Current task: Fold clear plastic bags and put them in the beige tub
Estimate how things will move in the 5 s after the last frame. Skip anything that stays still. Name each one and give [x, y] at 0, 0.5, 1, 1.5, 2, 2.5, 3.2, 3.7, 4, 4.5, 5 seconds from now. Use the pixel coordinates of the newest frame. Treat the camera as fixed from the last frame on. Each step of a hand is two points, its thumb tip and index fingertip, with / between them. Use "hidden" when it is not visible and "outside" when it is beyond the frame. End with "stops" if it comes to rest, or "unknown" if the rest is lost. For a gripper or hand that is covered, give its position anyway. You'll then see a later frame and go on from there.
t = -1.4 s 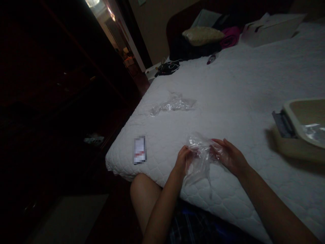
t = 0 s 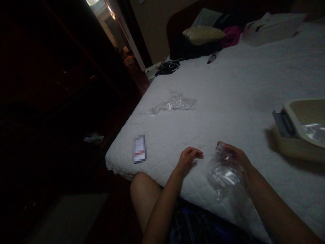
clear plastic bag: [226, 178] [216, 173] [206, 169] [210, 163] [221, 155] [221, 156] [210, 153] [213, 157] [213, 156] [206, 157] [208, 157]
left hand: [196, 151]/[199, 152] [197, 150]/[196, 152] [186, 143]/[188, 146] [193, 153]/[191, 149] [189, 162]/[192, 144] [195, 149]/[191, 141] [192, 149]/[192, 139] [197, 154]/[193, 141] [197, 155]/[193, 142] [198, 155]/[190, 139] [198, 155]/[192, 143]
right hand: [222, 145]/[226, 152] [217, 142]/[214, 143] [214, 142]/[212, 144] [218, 135]/[219, 137] [239, 126]/[242, 131] [218, 125]/[219, 124] [213, 141]/[212, 128] [222, 139]/[215, 135] [213, 127]/[211, 130] [183, 130]/[185, 133] [195, 119]/[197, 121]

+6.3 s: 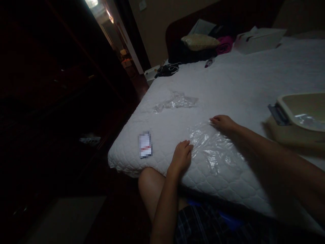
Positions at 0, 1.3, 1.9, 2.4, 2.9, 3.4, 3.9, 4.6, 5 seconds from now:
clear plastic bag: [212, 146] [218, 143] [218, 142] [218, 143] [217, 143] [216, 145] [215, 145] [214, 147] [215, 143]
left hand: [191, 151]/[194, 147] [188, 149]/[192, 147] [188, 150]/[192, 147] [191, 148]/[192, 144] [193, 143]/[192, 144] [194, 142]/[192, 142] [193, 141]/[190, 139] [200, 147]/[200, 144] [200, 152]/[202, 148]
right hand: [210, 120]/[212, 123] [194, 161]/[194, 161] [197, 156]/[193, 157] [199, 145]/[197, 146] [203, 140]/[202, 140] [199, 137]/[198, 135] [199, 136]/[199, 136] [208, 134]/[208, 132] [211, 162]/[207, 160]

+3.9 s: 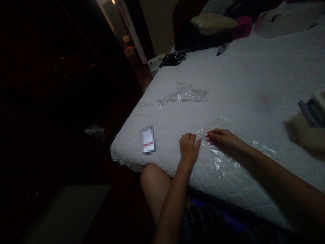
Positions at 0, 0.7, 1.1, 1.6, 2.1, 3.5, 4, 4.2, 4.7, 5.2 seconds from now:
left hand: [201, 140]/[197, 137] [209, 147]/[209, 143] [208, 152]/[210, 148] [211, 155]/[214, 152] [208, 153]/[214, 148] [217, 153]/[212, 151] [221, 157]/[214, 153] [217, 154]/[213, 152] [216, 151]/[212, 151] [215, 150]/[215, 146]
right hand: [208, 135]/[208, 134] [219, 132]/[218, 130] [221, 165]/[216, 162] [221, 169]/[217, 171] [225, 153]/[223, 155] [222, 144]/[221, 140] [222, 147]/[222, 147] [223, 144]/[223, 146] [221, 143]/[223, 138] [222, 146]/[221, 145]

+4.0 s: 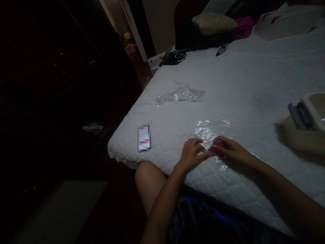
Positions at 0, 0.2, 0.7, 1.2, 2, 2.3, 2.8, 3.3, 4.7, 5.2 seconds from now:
clear plastic bag: [215, 143] [215, 143] [216, 145] [217, 145] [218, 146] [217, 146] [218, 143] [221, 146] stops
left hand: [212, 155]/[206, 152] [209, 152]/[205, 151] [208, 150]/[205, 150] [207, 149]/[207, 145] [198, 145]/[204, 144] [203, 156]/[207, 156] [209, 159]/[211, 156] [210, 162]/[212, 160] [210, 161]/[210, 158] [210, 161]/[209, 159]
right hand: [213, 146]/[214, 146] [214, 143]/[214, 145] [213, 143]/[215, 138] [215, 145]/[213, 144] [210, 143]/[204, 141] [210, 142]/[206, 140] [226, 164]/[217, 161] [226, 175]/[214, 173] [227, 176]/[216, 172] [223, 177]/[214, 173]

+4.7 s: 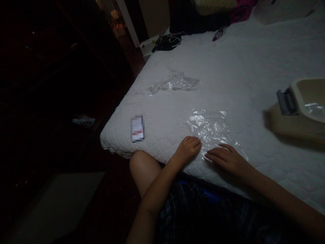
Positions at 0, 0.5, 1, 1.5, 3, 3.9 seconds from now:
clear plastic bag: [212, 133] [212, 132] [209, 129] [208, 130] [214, 129] [212, 125]
left hand: [201, 147]/[201, 145] [201, 148]/[200, 146] [200, 146]/[200, 145] [201, 146]/[200, 146] [209, 150]/[212, 146] [209, 151]/[212, 147]
right hand: [215, 160]/[206, 157] [212, 161]/[203, 158] [214, 141]/[209, 136] [207, 132]/[205, 124] [232, 159]/[222, 155] [222, 137]/[218, 135]

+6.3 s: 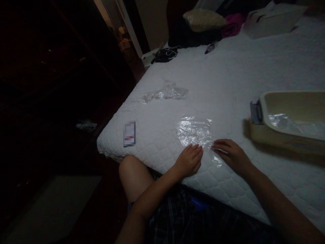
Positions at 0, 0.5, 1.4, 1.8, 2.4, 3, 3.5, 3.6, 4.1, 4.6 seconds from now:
left hand: [200, 162]/[205, 152] [201, 162]/[204, 152] [201, 162]/[205, 153] [200, 162]/[203, 152] [198, 157]/[199, 148] [171, 136]/[170, 134] [180, 136]/[179, 138] [181, 139]/[180, 140] [172, 138]/[171, 140] [176, 132]/[177, 133]
right hand: [216, 151]/[212, 148] [213, 146]/[209, 143] [206, 143]/[202, 140] [205, 145]/[200, 142] [213, 140]/[212, 135] [213, 145]/[214, 149] [207, 148]/[209, 151] [208, 148]/[210, 152] [222, 140]/[223, 143] [209, 132]/[210, 134]

